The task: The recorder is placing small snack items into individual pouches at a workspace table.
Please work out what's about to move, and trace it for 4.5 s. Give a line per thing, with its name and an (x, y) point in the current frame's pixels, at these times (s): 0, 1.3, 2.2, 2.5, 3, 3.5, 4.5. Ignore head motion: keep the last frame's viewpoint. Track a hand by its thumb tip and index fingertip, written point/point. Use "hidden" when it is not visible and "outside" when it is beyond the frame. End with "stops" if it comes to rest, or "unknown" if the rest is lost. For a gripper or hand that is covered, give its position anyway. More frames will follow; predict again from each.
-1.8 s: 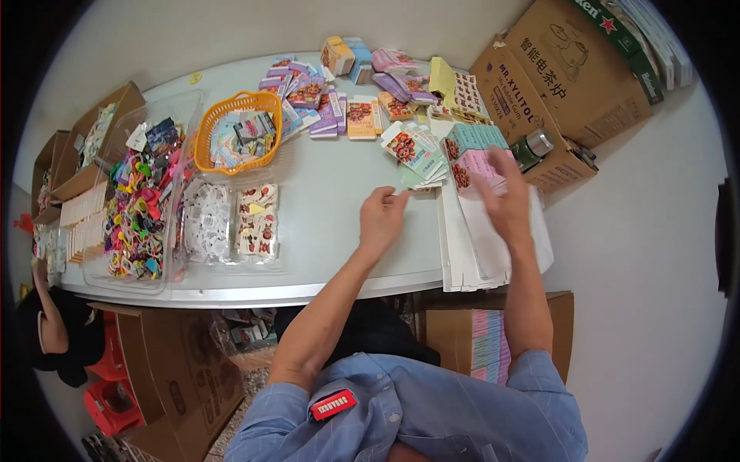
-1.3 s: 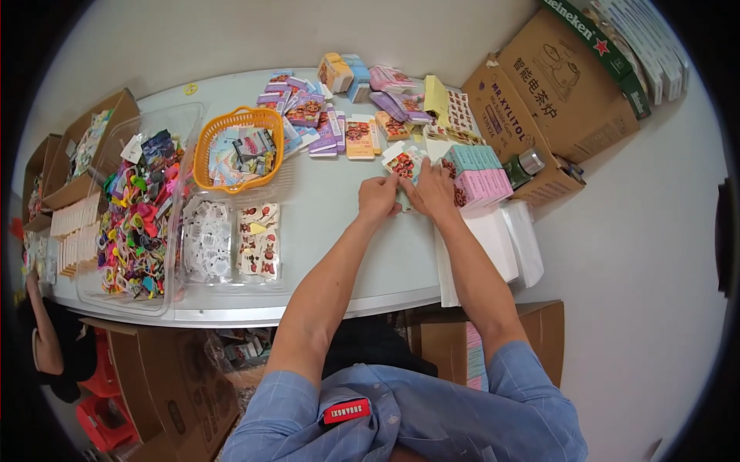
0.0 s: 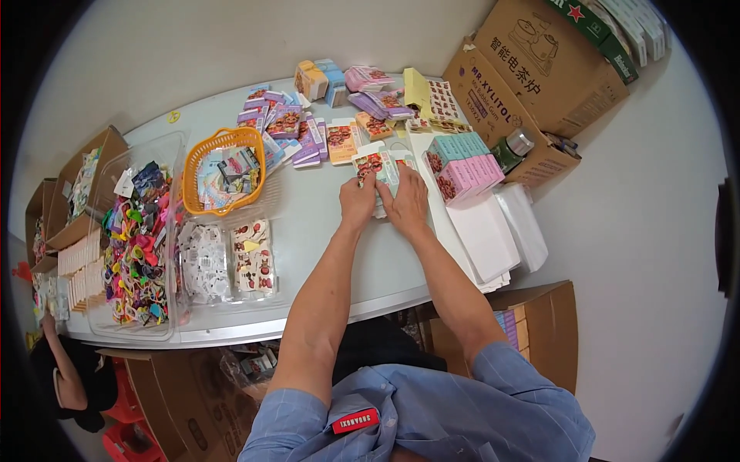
mint green printed carton: (371, 165) (369, 175) (332, 208) (324, 219) (329, 225) (320, 279) (326, 334)
stack of flat mint green cartons: (390, 169) (394, 168) (382, 177) (378, 174) (382, 184) (369, 191) (369, 191)
left hand: (372, 172)/(371, 186) (356, 180)/(354, 183) (319, 212)/(323, 212) (312, 224)/(315, 223) (314, 231)/(316, 229) (322, 286)/(336, 260) (344, 369)/(348, 313)
right hand: (379, 183)/(402, 162) (373, 194)/(403, 173) (384, 184)/(400, 171) (382, 183)/(399, 169) (383, 214)/(394, 197) (341, 270)/(334, 279) (346, 341)/(341, 308)

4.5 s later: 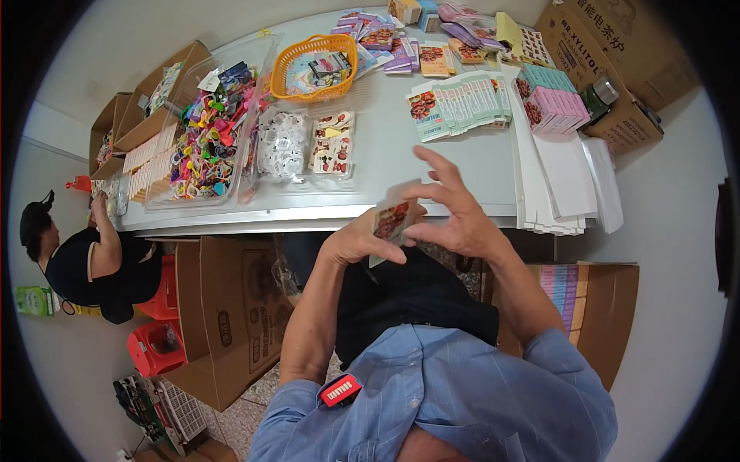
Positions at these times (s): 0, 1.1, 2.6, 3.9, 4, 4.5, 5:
mint green printed carton: (392, 222) (364, 236) (419, 281) stops
left hand: (401, 260)/(419, 207) (358, 233)/(346, 223) (411, 278)/(407, 278) (409, 265)/(411, 265) (409, 265)/(411, 265) (405, 272)/(410, 266) (404, 270)/(411, 270)
right hand: (412, 228)/(415, 187) (373, 222)/(370, 200) (422, 274)/(426, 272) (424, 262)/(420, 263) (425, 263)/(420, 262) (424, 266)/(420, 263) (426, 269)/(423, 266)

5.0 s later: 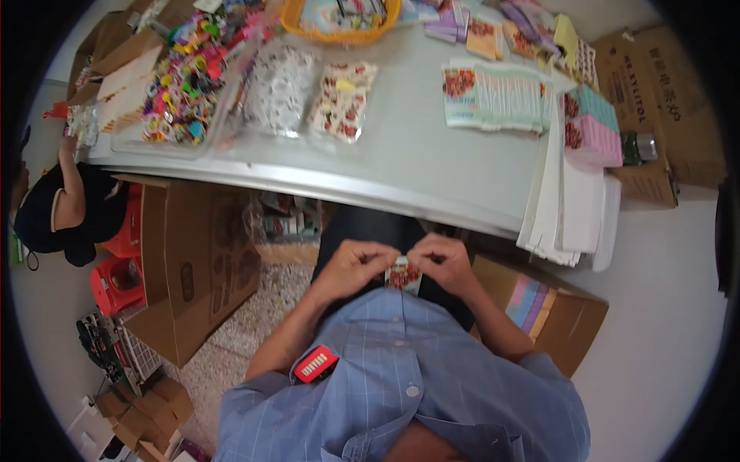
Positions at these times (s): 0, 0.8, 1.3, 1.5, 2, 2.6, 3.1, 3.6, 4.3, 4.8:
mint green printed carton: (402, 275) (412, 227) (345, 180) (356, 175) (369, 172) (407, 212) (400, 222) (396, 236) (405, 199) (399, 180)
dark printed packet: hidden hidden hidden (350, 8) (409, 4) (428, 154) (420, 216) (411, 230) (404, 195) (398, 174)
left hand: (391, 257)/(397, 258) (371, 249)/(352, 209) (352, 182)/(361, 170) (364, 182)/(363, 164) (378, 182)/(368, 157) (405, 225)/(404, 194) (389, 235)/(387, 204) (393, 246)/(390, 216) (399, 217)/(400, 188) (394, 200)/(393, 171)
right hand: (414, 261)/(412, 257) (429, 243)/(430, 225) (373, 16)/outside (367, 10)/outside (415, 1)/outside (430, 161)/(441, 124) (430, 210)/(433, 202) (427, 234)/(422, 219) (441, 186)/(425, 178) (438, 155)/(434, 169)

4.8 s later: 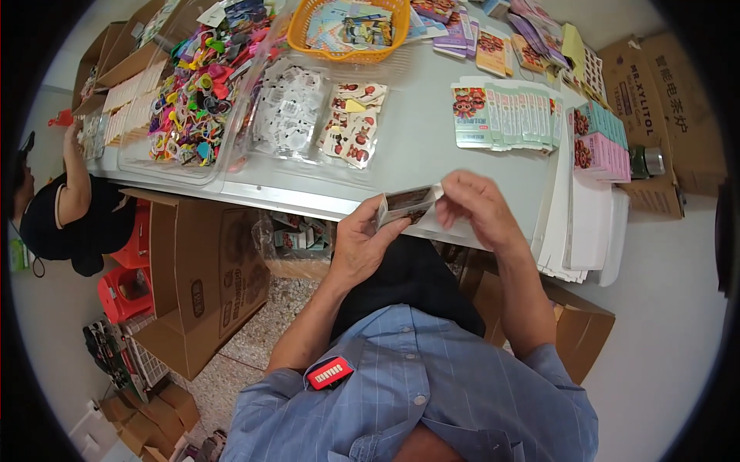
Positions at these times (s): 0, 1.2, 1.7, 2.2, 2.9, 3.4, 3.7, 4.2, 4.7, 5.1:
mint green printed carton: (408, 206) (388, 197) (384, 193) (389, 194) (374, 202) (371, 201) (369, 203) (349, 193) (371, 193) (377, 189)
dark printed packet: (407, 200) (385, 187) (380, 177) (382, 183) (371, 188) (368, 188) (366, 191) (343, 178) (359, 181) (375, 176)
small yellow-backed sticker: hidden (349, 96) (385, 90) (386, 174) hidden hidden hidden hidden hidden hidden
small white sachet: hidden hidden hidden hidden hidden hidden (315, 85) (318, 81) (363, 175) hidden
left hand: (404, 225)/(402, 196) (388, 214)/(386, 193) (385, 207)/(377, 190) (390, 211)/(381, 193) (373, 219)/(364, 201) (370, 218)/(362, 201) (367, 221)/(359, 203) (352, 210)/(342, 193) (373, 211)/(361, 191) (380, 207)/(370, 188)
right hand: (447, 182)/(443, 195) (363, 94)/(366, 91) (386, 87)/(383, 83) (400, 177)/(395, 172) (321, 84)/(311, 81) (325, 79)/(321, 82) (325, 78)/(328, 77) (327, 80)/(340, 85) (381, 173)/(382, 165) (404, 160)/(396, 145)

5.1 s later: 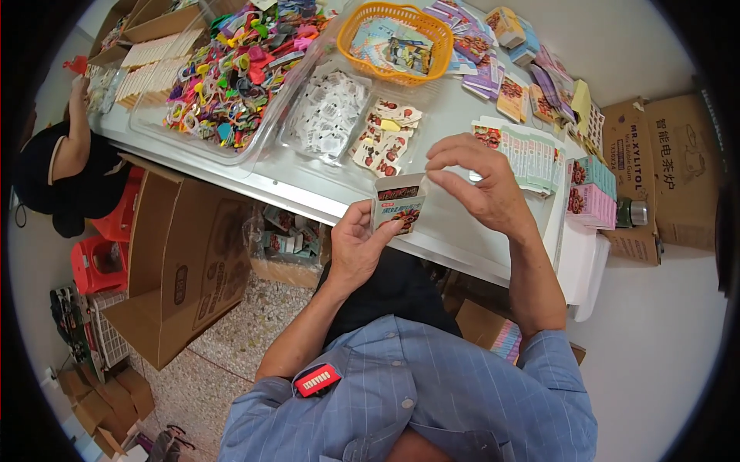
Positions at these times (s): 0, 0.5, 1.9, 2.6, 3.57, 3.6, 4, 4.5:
mint green printed carton: (398, 206) (447, 197) (451, 202) (448, 202) stops
dark printed packet: (398, 193) (453, 189) hidden hidden hidden hidden hidden hidden
pink plastic toy: hidden hidden (303, 18) (410, 44) (473, 182) (473, 181) (468, 186) (447, 195)
left hand: (398, 223)/(390, 203) (442, 214)/(437, 196) (443, 218)/(438, 197) (440, 218)/(434, 195) stops
right hand: (437, 184)/(432, 169) (464, 209)/(460, 179) (288, 9)/(298, 18) (410, 17)/(398, 29) (470, 191)/(462, 173) (471, 191)/(463, 172) (466, 196)/(459, 178) (475, 181)/(471, 168)

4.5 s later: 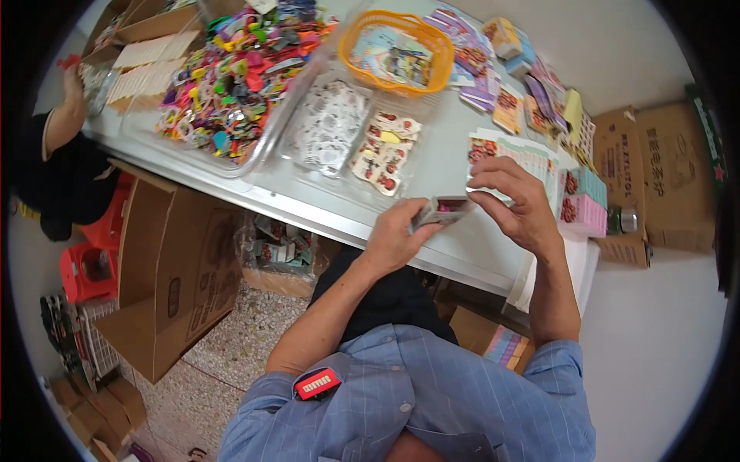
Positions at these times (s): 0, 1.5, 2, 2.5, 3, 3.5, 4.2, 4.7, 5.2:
lime green plastic toy: hidden (249, 66) (255, 75) (256, 75) (258, 41) (278, 18) (261, 27) (278, 84) hidden
small white plastic toy: hidden hidden hidden hidden (272, 33) (293, 17) (277, 35) (272, 31) (374, 65)
right hand: (477, 196)/(474, 184) (255, 57)/(256, 53) (261, 66)/(254, 57) (257, 67)/(261, 62) (273, 25)/(272, 31) (298, 9)/(288, 17) (281, 19)/(276, 30) (275, 24)/(277, 32) (389, 81)/(384, 74)

